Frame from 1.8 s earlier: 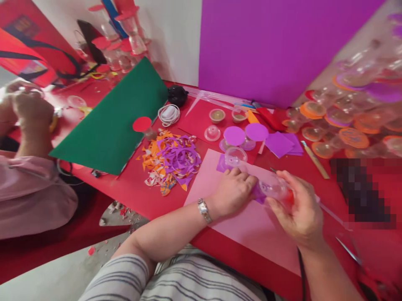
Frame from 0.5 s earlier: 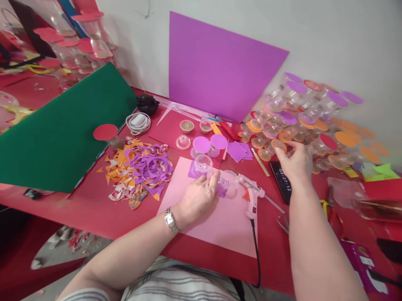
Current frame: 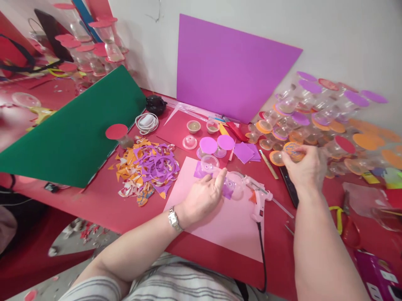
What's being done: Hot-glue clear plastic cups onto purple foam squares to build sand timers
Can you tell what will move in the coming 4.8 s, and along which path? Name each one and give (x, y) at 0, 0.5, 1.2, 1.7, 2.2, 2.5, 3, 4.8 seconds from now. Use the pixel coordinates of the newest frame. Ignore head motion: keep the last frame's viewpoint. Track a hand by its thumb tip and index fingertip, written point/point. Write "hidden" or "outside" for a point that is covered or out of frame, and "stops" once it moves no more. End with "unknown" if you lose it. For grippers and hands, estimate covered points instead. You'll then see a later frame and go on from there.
orange sand timer with blue scribble: (286, 155) (262, 177) (219, 217) (221, 219) (222, 220) (222, 219) hidden (285, 152)
left hand: (213, 190)/(224, 170) (223, 186)/(227, 177) (210, 219)/(213, 212) (214, 221)/(214, 217) (215, 218)/(215, 217) (216, 217)/(218, 215) (244, 215)/(237, 171) (228, 196)/(235, 175)

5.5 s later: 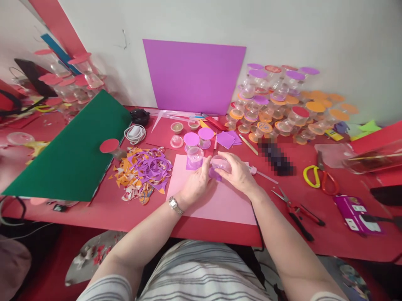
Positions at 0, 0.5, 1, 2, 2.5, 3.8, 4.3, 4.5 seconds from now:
clear cup assembly on purple foam square: (218, 167) (218, 169) (218, 167) (217, 168) (216, 169) (222, 176) stops
left hand: (212, 178)/(211, 157) (212, 179)/(212, 158) (212, 177)/(213, 158) (212, 176)/(211, 154) (214, 176)/(212, 154) (219, 185)/(218, 162) stops
right hand: (214, 168)/(216, 153) (216, 169)/(217, 156) (216, 170)/(215, 156) (295, 169)/(292, 154) (290, 173)/(286, 158) (216, 179)/(212, 166) (213, 181)/(213, 162) (216, 180)/(215, 161)

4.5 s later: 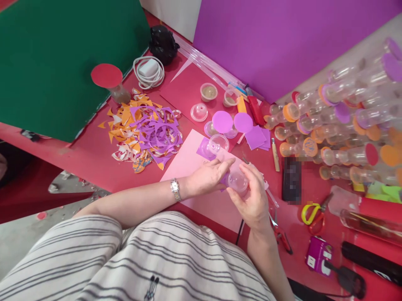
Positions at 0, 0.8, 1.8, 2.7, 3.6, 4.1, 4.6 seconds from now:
left hand: (223, 184)/(235, 161) (223, 183)/(236, 159) (221, 182)/(236, 159) (219, 183)/(235, 164) (219, 184)/(235, 162) (222, 186)/(234, 166) (223, 187)/(226, 178)
right hand: (228, 186)/(238, 166) (237, 189)/(250, 170) (251, 187)/(259, 190) (287, 190)/(304, 185) (282, 187)/(312, 185) (242, 191)/(248, 172) (227, 189)/(235, 171)

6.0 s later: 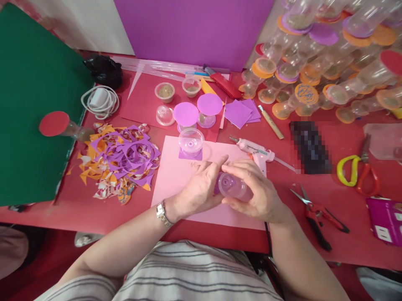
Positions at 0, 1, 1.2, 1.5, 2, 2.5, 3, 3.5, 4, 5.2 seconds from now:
left hand: (225, 193)/(230, 157) (224, 189)/(228, 158) (222, 189)/(229, 159) (224, 191)/(230, 157) (224, 188)/(228, 161) (222, 187)/(227, 159) (224, 190)/(228, 160) (225, 188)/(229, 161) (226, 188)/(226, 155) (234, 193)/(228, 160)
right hand: (221, 199)/(221, 167) (221, 197)/(221, 167) (223, 206)/(224, 165) (222, 197)/(221, 169) (221, 205)/(223, 167) (221, 195)/(221, 168) (220, 196)/(221, 168) (220, 203)/(221, 165) (234, 206)/(236, 161) (239, 174)/(235, 178)

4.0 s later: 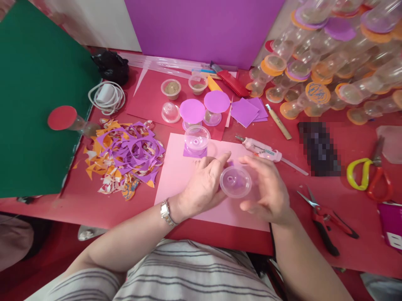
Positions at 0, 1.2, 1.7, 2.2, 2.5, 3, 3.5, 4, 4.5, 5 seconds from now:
clear cup assembly on purple foam square: (234, 181) (235, 185) (238, 189) (237, 190) (233, 185) (234, 180) (236, 181) (234, 180) (228, 173) (229, 174)
left hand: (231, 187)/(232, 154) (240, 192)/(235, 158) (243, 192)/(238, 163) (244, 195)/(239, 168) (239, 191)/(237, 166) (233, 188)/(236, 167) (231, 186)/(237, 167) (226, 182)/(234, 165) (221, 177)/(226, 165) (218, 181)/(225, 159)
right hand: (240, 206)/(244, 159) (246, 173)/(241, 177) (242, 176)/(242, 181) (243, 175)/(240, 179) (243, 173)/(239, 176) (259, 162)/(257, 154) (261, 162)/(259, 155) (278, 158)/(277, 153) (274, 152)/(271, 149) (272, 140)/(275, 125)

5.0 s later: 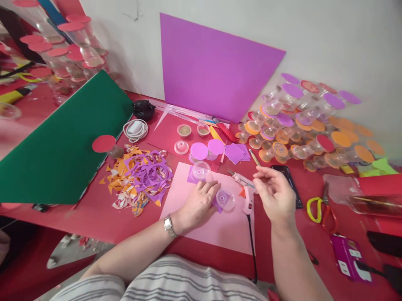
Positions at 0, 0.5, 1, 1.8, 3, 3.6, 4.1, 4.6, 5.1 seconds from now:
purple-capped sand timer: (214, 150) (213, 150) (286, 141) stops
purple-capped sand timer: (198, 155) (198, 155) (198, 155) (198, 155) (200, 146) (357, 121) (336, 111) stops
left hand: (214, 205)/(221, 187) (209, 203)/(221, 184) (209, 203)/(221, 184) (208, 200)/(219, 182) (212, 204)/(221, 187) (213, 200)/(222, 182) stops
right hand: (252, 178)/(254, 169) (213, 154)/(208, 137) (281, 143)/(292, 125) (285, 144)/(305, 128) (200, 149)/(196, 135) (369, 114)/(387, 99) (340, 108)/(357, 99) (338, 111)/(357, 99) (337, 111)/(355, 100)

